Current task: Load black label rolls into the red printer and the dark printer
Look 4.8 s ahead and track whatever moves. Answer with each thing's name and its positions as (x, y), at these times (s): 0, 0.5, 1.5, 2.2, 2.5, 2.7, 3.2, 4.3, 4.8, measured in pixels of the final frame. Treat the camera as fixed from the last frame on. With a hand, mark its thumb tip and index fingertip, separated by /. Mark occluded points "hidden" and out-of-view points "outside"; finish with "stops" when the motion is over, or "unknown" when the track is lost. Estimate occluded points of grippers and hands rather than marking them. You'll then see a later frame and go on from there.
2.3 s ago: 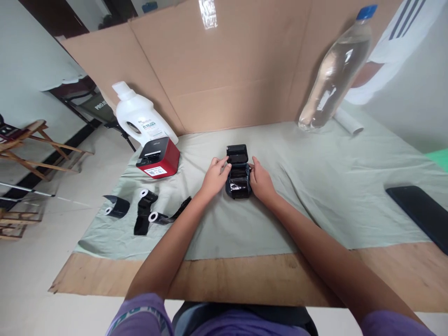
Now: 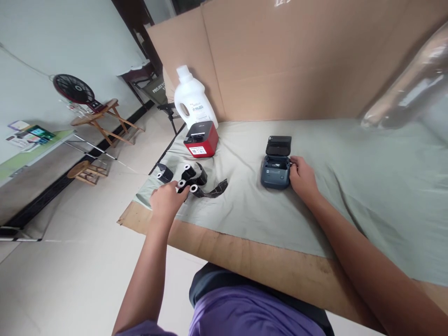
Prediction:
black label roll with hanging tail: (189, 171) (189, 171) (204, 147) (276, 163) (276, 163) (276, 163) (276, 165) hidden hidden
left hand: (189, 187)/(180, 191) (187, 193)/(182, 192) (203, 146)/(198, 137) (274, 177)/(264, 159) (274, 179)/(270, 166) (274, 179)/(271, 168) (274, 180)/(273, 171) (269, 162)/(265, 157) (272, 163)/(266, 155)
right hand: (291, 164)/(287, 158) (292, 164)/(287, 158) (293, 158)/(287, 151) (284, 159)/(278, 162) (284, 156)/(275, 155) (284, 156)/(275, 153) (282, 151)/(283, 146) (286, 165)/(284, 158) (284, 166)/(280, 162)

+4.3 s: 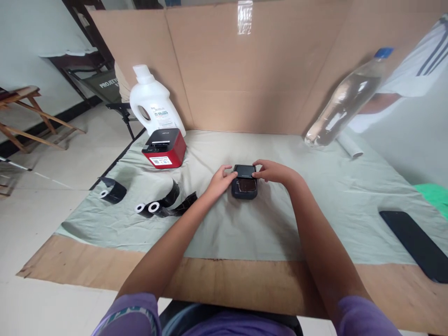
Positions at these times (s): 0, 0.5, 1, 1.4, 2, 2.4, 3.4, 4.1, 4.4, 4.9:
dark portable printer: (244, 182) (244, 183) (244, 182) (276, 164) (336, 161) stops
red printer with black lid: (165, 149) (165, 149) (165, 149) (165, 149) (165, 149) (165, 149) (166, 149) (238, 162) (249, 177) (249, 179)
left hand: (238, 172)/(234, 168) (240, 173)/(235, 165) (235, 174)/(233, 168) (270, 159)/(263, 151) (333, 154)/(327, 151) (312, 170)/(301, 161) (154, 138)/(158, 137) (220, 166)/(220, 141) (236, 182)/(234, 159) (232, 182)/(232, 163)
right hand: (253, 175)/(251, 168) (252, 176)/(248, 172) (240, 196)/(253, 173) (272, 178)/(283, 158) (325, 171)/(345, 158) (324, 170)/(347, 158) (201, 161)/(207, 146) (229, 183)/(251, 150) (244, 198)/(264, 168) (243, 199)/(261, 170)

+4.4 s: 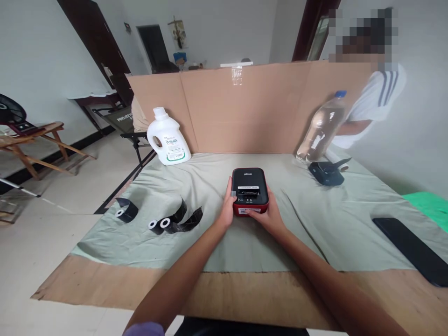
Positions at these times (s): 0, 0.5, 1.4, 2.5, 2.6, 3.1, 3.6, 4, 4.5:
left hand: (238, 197)/(235, 177) (235, 196)/(233, 180) (232, 199)/(237, 199) (235, 200)/(240, 200) (235, 201)/(240, 200) (232, 193)/(230, 194) (234, 195)/(230, 193) (230, 192)/(231, 187) (231, 191)/(234, 186)
right hand: (246, 210)/(261, 183) (245, 211)/(259, 185) (245, 213)/(267, 183) (249, 211)/(259, 192) (249, 211)/(259, 192) (249, 211)/(260, 192) (249, 211)/(259, 192) (249, 211)/(262, 187) (265, 185)/(258, 182)

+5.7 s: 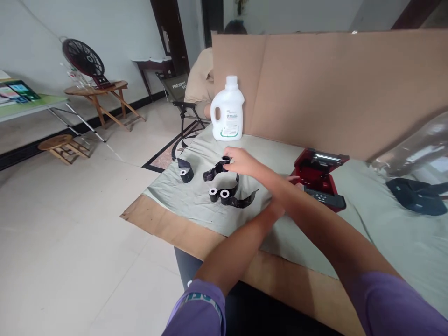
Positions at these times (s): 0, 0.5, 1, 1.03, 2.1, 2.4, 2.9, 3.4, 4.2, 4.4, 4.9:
red printer with black lid: (319, 185) (317, 185) (321, 186) (320, 186) (326, 187) (327, 186) (328, 187) (325, 192) (324, 192) (324, 191) (319, 192)
black label roll with smooth tail: (214, 194) (214, 194) (250, 158) (260, 155) (312, 189) (313, 190) (321, 196) hidden hidden hidden hidden
black label roll with short crinkled tail: (223, 165) (213, 171) stops
left hand: (302, 182)/(302, 178) (301, 182)/(294, 175) (300, 183)/(294, 177) (300, 183)/(294, 177) (302, 203)/(315, 196) (307, 200)/(317, 198) (307, 200)/(322, 202) (308, 198)/(312, 187) (300, 182)/(304, 187) (302, 185)/(306, 185) (297, 182)/(293, 173)
right hand: (225, 166)/(224, 159) (212, 172)/(213, 163) (254, 164)/(252, 157) (264, 163)/(263, 156) (319, 182)/(314, 180) (316, 183)/(310, 182) (353, 159)/(342, 160) (341, 190)/(341, 178) (335, 190)/(334, 177) (340, 190)/(334, 180) (340, 190)/(334, 179)

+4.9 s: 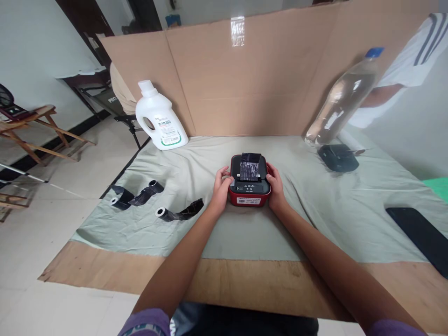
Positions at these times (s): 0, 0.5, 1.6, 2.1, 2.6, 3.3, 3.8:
dark portable printer: (338, 158) (338, 158) (338, 158) (338, 158) (338, 158) (333, 158) (303, 169)
red printer with black lid: (249, 181) (249, 180) (237, 175) (169, 150) stops
left hand: (230, 177)/(228, 168) (232, 179)/(232, 169) (229, 184)/(226, 168) (159, 154)/(164, 147) (157, 152)/(158, 147) (266, 248)/(277, 227) (265, 263)/(276, 236)
right hand: (266, 174)/(265, 163) (265, 176)/(261, 162) (238, 196)/(245, 166) (174, 160)/(177, 141) (182, 163)/(182, 150) (333, 154)/(348, 152) (288, 167)/(303, 158)

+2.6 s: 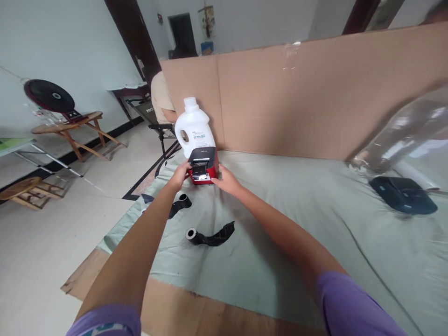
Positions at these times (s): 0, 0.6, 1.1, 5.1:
dark portable printer: (402, 195) (396, 195) (358, 204) (294, 217)
left hand: (191, 165)/(192, 161) (321, 311)/(332, 282) outside/(334, 296) unknown
right hand: (213, 179)/(214, 165) (398, 191)/(418, 191) (339, 200)/(357, 191) unknown

